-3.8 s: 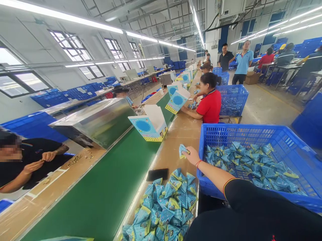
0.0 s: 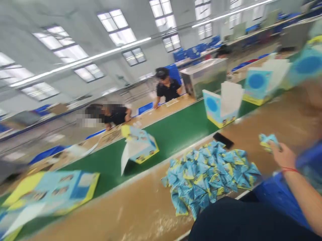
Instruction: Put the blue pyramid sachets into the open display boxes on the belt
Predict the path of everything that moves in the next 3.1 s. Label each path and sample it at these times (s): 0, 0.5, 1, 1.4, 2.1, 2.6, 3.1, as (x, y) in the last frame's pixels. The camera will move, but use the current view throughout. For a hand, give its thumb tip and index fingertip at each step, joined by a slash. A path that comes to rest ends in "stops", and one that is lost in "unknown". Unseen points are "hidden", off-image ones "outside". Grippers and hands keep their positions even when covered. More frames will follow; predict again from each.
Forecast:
blue and yellow display box: (223, 107) (223, 107) (223, 107) (215, 110) (219, 122) (218, 121) (206, 118)
blue pyramid sachet: (271, 141) (271, 139) (272, 138) (266, 138) (230, 147) (218, 134) hidden

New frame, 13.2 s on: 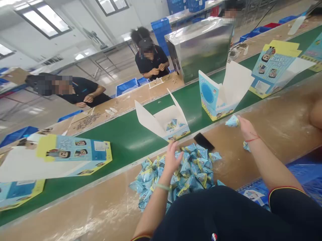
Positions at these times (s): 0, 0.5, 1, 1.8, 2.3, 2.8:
blue and yellow display box: (170, 124) (166, 134) (162, 131) (160, 126) (152, 136) (152, 136)
blue and yellow display box: (221, 94) (221, 94) (221, 94) (215, 102) (249, 156) (249, 156)
blue pyramid sachet: (232, 122) (224, 107) (217, 94) hidden hidden hidden
left hand: (181, 150)/(178, 140) (183, 153)/(181, 144) (174, 151)/(171, 144) (162, 143)/(157, 138) (183, 147)/(183, 143) (201, 151)/(203, 151)

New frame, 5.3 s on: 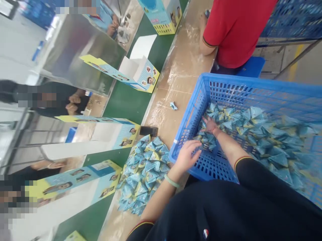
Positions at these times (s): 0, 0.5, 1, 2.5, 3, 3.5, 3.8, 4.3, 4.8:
bunch of blue pyramid sachets: (206, 136) (202, 137) (200, 144) outside (116, 224) (117, 221) outside outside outside
blue pyramid sachet: hidden hidden hidden hidden hidden hidden hidden (146, 168) (148, 159)
left hand: (200, 149)/(203, 145) (193, 154)/(196, 151) (193, 152)/(196, 150) unknown
right hand: (199, 131)/(203, 119) (199, 133)/(200, 130) (197, 138)/(199, 137) (168, 193)/(161, 183) (147, 227)/(141, 211) (148, 183)/(148, 171) (146, 188)/(146, 170) (143, 171)/(142, 167) unknown

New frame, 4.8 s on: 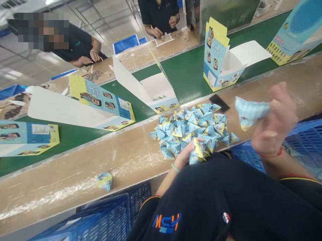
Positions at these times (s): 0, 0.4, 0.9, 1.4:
blue pyramid sachet: (221, 123) (222, 119) (217, 111) (211, 118)

